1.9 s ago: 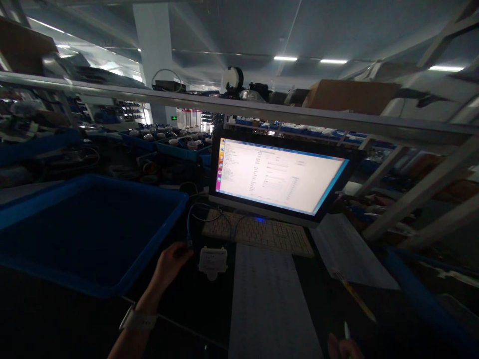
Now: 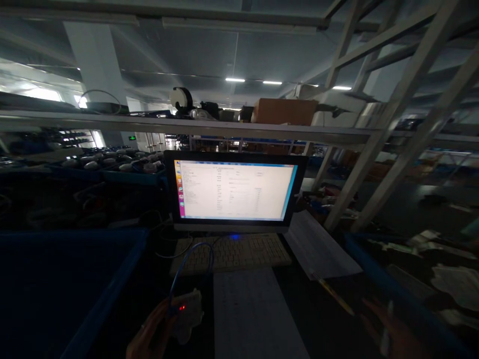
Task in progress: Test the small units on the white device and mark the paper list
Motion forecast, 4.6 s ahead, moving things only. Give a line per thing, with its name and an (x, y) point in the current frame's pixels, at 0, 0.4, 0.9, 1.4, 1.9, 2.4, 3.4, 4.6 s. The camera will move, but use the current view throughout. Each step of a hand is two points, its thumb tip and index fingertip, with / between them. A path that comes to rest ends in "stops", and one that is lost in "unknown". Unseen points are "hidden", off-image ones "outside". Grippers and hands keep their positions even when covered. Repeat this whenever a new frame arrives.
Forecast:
white pen: (387, 327) (387, 327) (396, 330) (398, 333) (397, 335) (398, 334) (396, 333) (392, 331)
right hand: (363, 316)/(359, 302) (363, 316)/(360, 300) (366, 318)/(370, 299) (370, 320)/(373, 304) (370, 320)/(372, 304) (370, 320)/(372, 304) (369, 321)/(371, 306) (366, 321)/(367, 304)

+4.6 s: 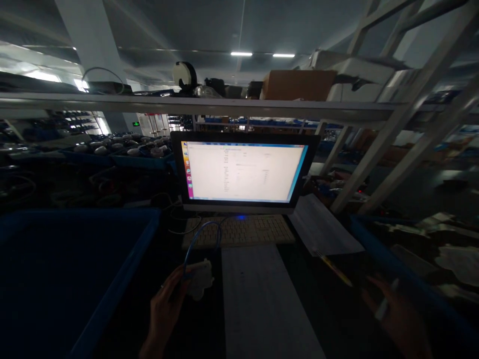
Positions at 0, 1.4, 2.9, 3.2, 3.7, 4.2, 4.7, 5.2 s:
white pen: (386, 300) (386, 295) (381, 292) (379, 290) stops
black computer mouse: (374, 293) (373, 291) (368, 288) (366, 285) stops
right hand: (363, 291)/(365, 278) (360, 286)/(362, 276) (359, 285)/(359, 274) (358, 284)/(357, 272) stops

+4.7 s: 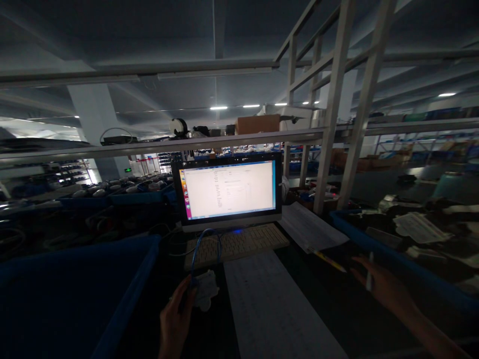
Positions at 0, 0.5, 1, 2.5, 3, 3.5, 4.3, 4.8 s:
blue cable with plug: (193, 274) (193, 275) (193, 274) (163, 268) (168, 269) stops
white pen: (370, 271) (370, 271) (371, 272) (364, 261) (305, 252) (296, 244) (300, 237) (297, 244)
left hand: (194, 292)/(191, 280) (194, 292)/(191, 280) (194, 292)/(191, 281) (172, 276)/(168, 275) stops
right hand: (352, 268)/(349, 259) (353, 269)/(350, 260) (352, 269)/(351, 258) (347, 254)/(346, 245) (295, 242)/(294, 245) (307, 239)/(297, 242) (320, 238)/(295, 235) (313, 238)/(306, 251)

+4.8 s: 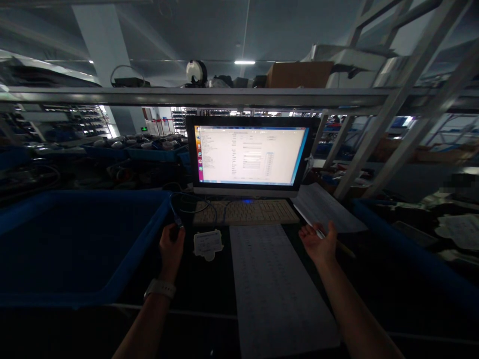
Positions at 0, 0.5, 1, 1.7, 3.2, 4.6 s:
right hand: (330, 219)/(317, 230) (322, 218)/(311, 224) (315, 219)/(310, 226) stops

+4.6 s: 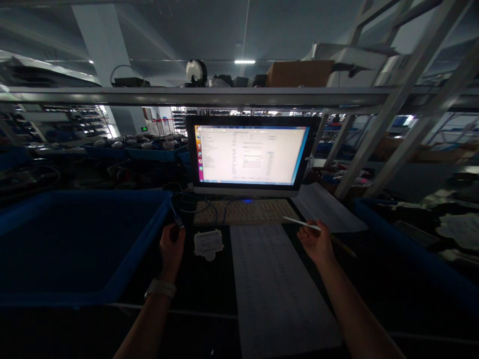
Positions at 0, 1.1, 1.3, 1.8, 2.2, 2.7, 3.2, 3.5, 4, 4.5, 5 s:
white pen: (302, 223) (280, 220) (259, 224) (269, 231) (261, 232) (257, 234) (263, 231) (279, 228) (280, 222) (279, 210) (262, 212)
right hand: (315, 219)/(311, 227) (267, 219)/(267, 218) (244, 230)/(247, 230) (252, 229)/(257, 238) (245, 237)/(250, 242) (242, 242)/(247, 245) (246, 235)/(250, 241) (266, 218)/(263, 222) (278, 218)/(278, 222) (290, 212)/(274, 207) (291, 213)/(274, 208)

